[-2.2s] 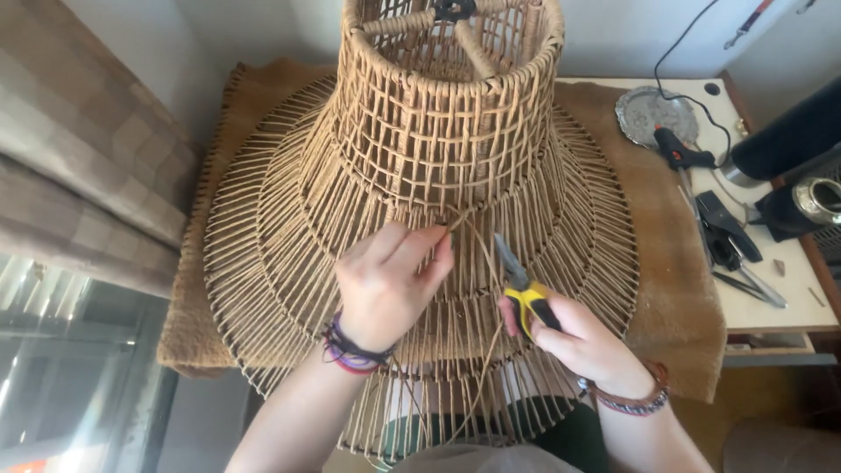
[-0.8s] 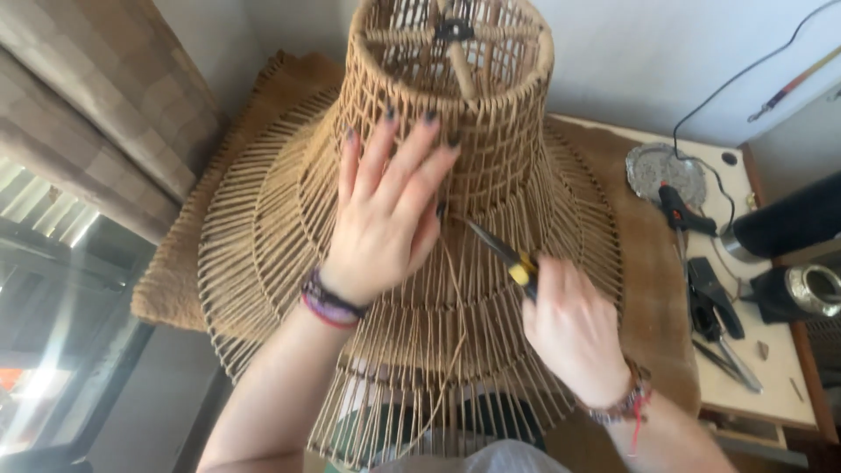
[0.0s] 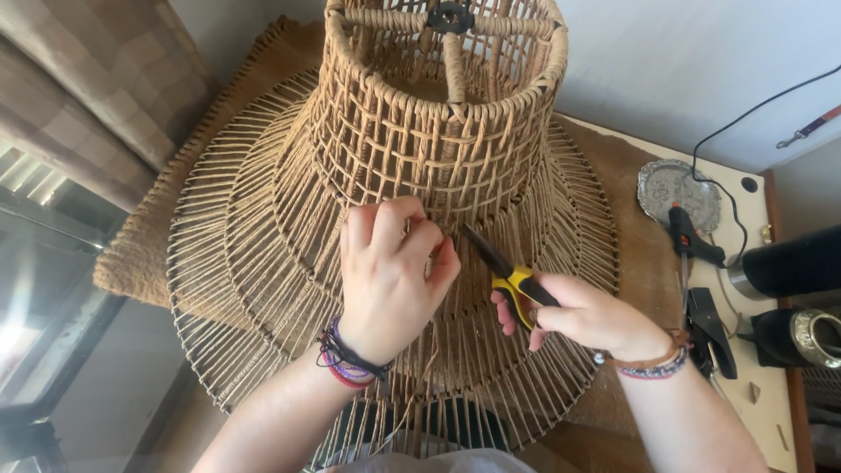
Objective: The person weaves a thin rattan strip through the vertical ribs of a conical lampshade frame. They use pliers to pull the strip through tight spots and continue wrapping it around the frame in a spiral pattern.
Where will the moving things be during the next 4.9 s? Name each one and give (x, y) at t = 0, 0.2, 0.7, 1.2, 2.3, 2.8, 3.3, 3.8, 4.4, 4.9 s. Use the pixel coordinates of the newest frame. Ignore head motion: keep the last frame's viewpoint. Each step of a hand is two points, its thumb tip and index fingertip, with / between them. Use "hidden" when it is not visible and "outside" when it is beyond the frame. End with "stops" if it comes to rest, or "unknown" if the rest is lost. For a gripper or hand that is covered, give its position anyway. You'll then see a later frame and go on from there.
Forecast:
woven conical lampshade: (410, 221) (410, 221) (410, 221) (423, 219) (414, 229) (407, 228) (407, 228) (407, 228) (387, 244) (387, 245)
yellow and black pliers: (514, 281) (514, 274) (529, 251) (548, 270) (539, 314) (491, 301) (490, 296) (498, 281) (565, 307) (504, 305)
thin rattan strip: (434, 344) (433, 345) (436, 357) (491, 214) (472, 245) (425, 252) (430, 247) (438, 239) (484, 246) (426, 260)
left hand: (445, 239)/(432, 245) (447, 237)/(426, 245) (476, 212)/(444, 180) (506, 66)/(441, 107) (450, 111)/(433, 94) (419, 250)/(410, 251) (416, 243)/(413, 247) (422, 238)/(416, 247) (424, 173)/(435, 109) (420, 263)/(406, 270)
right hand: (529, 312)/(494, 306) (543, 307)/(499, 306) (555, 261)/(549, 248) (548, 285)/(552, 266) (545, 323)/(547, 305) (494, 330)/(468, 319) (513, 331)/(478, 330) (530, 313)/(508, 327) (581, 319)/(584, 300) (519, 334)/(494, 342)

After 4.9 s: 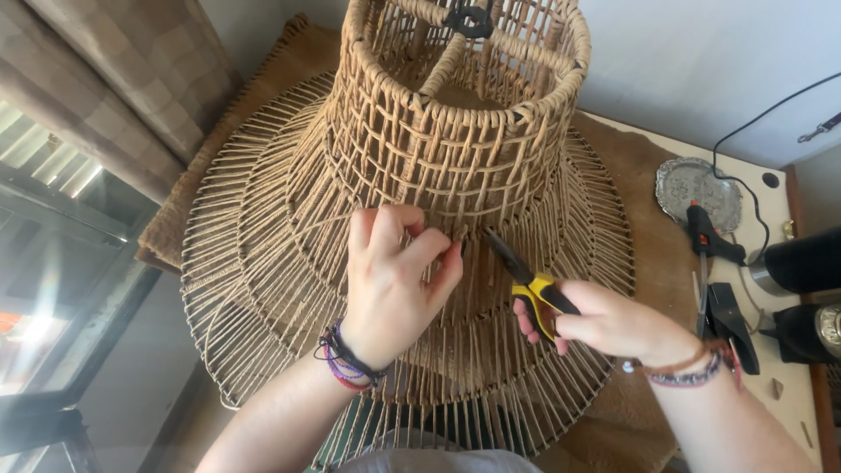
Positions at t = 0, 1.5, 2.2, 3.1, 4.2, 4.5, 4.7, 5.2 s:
woven conical lampshade: (423, 226) (446, 184) (432, 203) stops
yellow and black pliers: (534, 289) (659, 336) stops
thin rattan strip: (460, 242) (569, 213) (527, 209) (508, 211) (560, 162) (546, 189) (515, 197) (510, 198)
left hand: (455, 243)/(442, 250) (468, 136)/(451, 82) (462, 120)/(490, 77) (460, 120)/(486, 83) (452, 102)/(484, 74) (447, 97)/(479, 71) (449, 90)/(480, 63) (455, 89)/(485, 56)
right hand: (546, 319)/(521, 327) (647, 346)/(671, 357) (551, 211)/(557, 229) (533, 223)/(526, 219) (563, 199)/(572, 188) (547, 197)/(565, 176) (529, 205)/(534, 204) (520, 211)/(528, 211)

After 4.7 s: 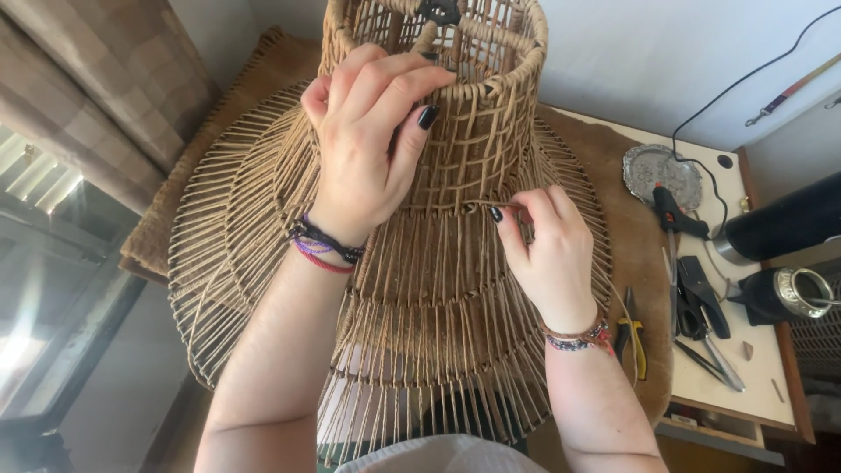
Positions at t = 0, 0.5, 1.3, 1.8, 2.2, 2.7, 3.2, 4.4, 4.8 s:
woven conical lampshade: (405, 213) (405, 214) (404, 217) (404, 217) (410, 215) (421, 226) stops
thin rattan strip: (491, 204) (487, 205) (496, 207) (493, 207) (546, 217) (544, 223) (552, 219) (512, 227) (497, 231)
left hand: (420, 105)/(448, 78) (425, 104)/(452, 71) (417, 119)/(457, 83) (427, 121)/(458, 91) (421, 126)/(466, 97) (436, 120)/(478, 117) (433, 118)/(477, 114) stops
right hand: (506, 210)/(511, 208) (498, 217)/(505, 216) (519, 201)/(529, 233) (492, 207)/(520, 218) (609, 204)/(615, 251) (594, 214)/(599, 247) (614, 213)/(604, 234) (538, 218)/(547, 261) (506, 228)/(511, 240)

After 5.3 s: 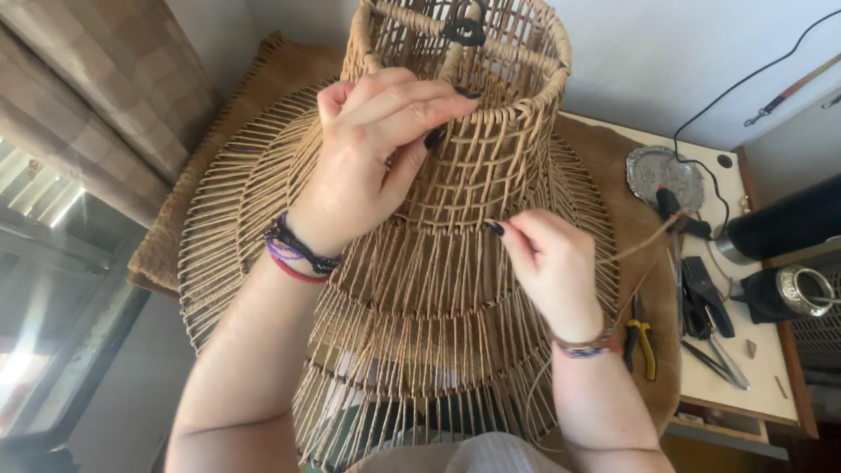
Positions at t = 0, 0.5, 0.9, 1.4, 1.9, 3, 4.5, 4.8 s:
thin rattan strip: (631, 250) (643, 254) (641, 270) (509, 225) (504, 229) (550, 211) (545, 211) (502, 221)
left hand: (404, 139)/(470, 110) (419, 125)/(472, 111) (417, 129)/(473, 114) (417, 125)/(473, 115) (413, 125)/(472, 112) (416, 127)/(471, 114) (402, 137)/(469, 104) (410, 140)/(472, 102)
right hand: (504, 223)/(506, 240) (528, 230)/(522, 234) (501, 226)/(507, 236) (519, 223)/(519, 237) (512, 228)/(518, 242) (605, 210)/(603, 218) (605, 213)/(598, 223) (511, 220)/(513, 229)

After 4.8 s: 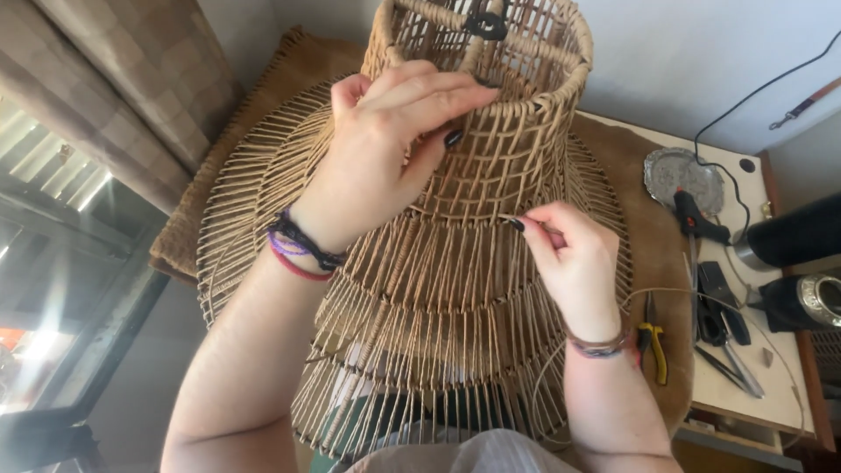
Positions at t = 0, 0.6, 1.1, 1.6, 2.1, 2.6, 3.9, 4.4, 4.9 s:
thin rattan strip: (515, 218) (535, 208) (549, 207) (541, 217) (518, 224) (524, 232) (543, 230) (529, 220) (534, 228)
left hand: (426, 133)/(490, 96) (421, 142)/(487, 98) (411, 131)/(484, 95) (414, 135)/(491, 100) (363, 229)/(354, 212) (373, 275)/(349, 255) (412, 116)/(457, 98) (419, 96)/(464, 90) (422, 104)/(466, 93)
right hand: (525, 217)/(526, 226) (564, 214)/(562, 220) (600, 210)/(598, 210) (580, 220)/(580, 217) (524, 220)/(540, 232) (531, 226)/(570, 260) (602, 228)/(611, 252) (523, 217)/(558, 245) (543, 226)/(581, 257)

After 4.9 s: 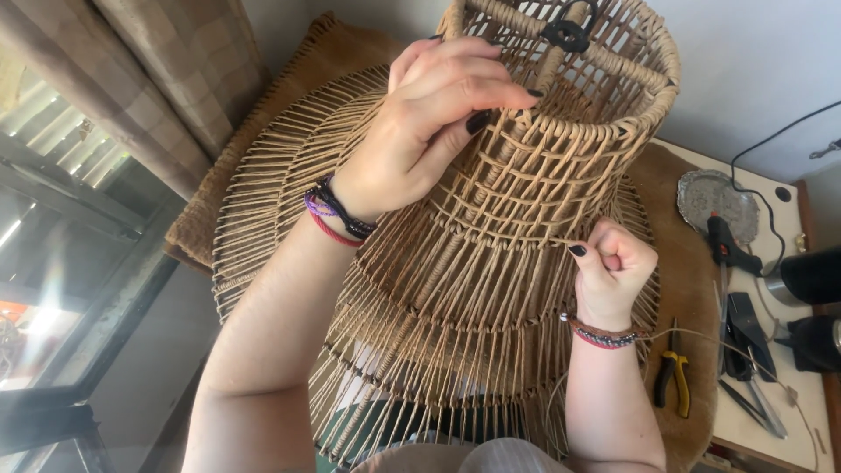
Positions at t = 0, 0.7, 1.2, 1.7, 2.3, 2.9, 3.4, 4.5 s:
woven conical lampshade: (465, 236) (450, 223) (460, 196) (493, 196) (480, 204) stops
thin rattan strip: (565, 242) (556, 221) (550, 214) (515, 243) (489, 240) (525, 312) (485, 253) (464, 304)
left hand: (475, 109)/(523, 102) (601, 92)/(538, 98) outside/(493, 46) outside/(455, 40) (572, 348)/(601, 292) (420, 316)/(442, 320) (462, 380)/(454, 302) (294, 292)/(300, 277)
right hand: (576, 241)/(611, 275) (584, 228)/(574, 254) (592, 249)/(584, 257) (565, 295)/(555, 290) (590, 303)/(589, 307) (613, 334)/(606, 317) (481, 355)/(485, 348) (553, 344)/(549, 327)

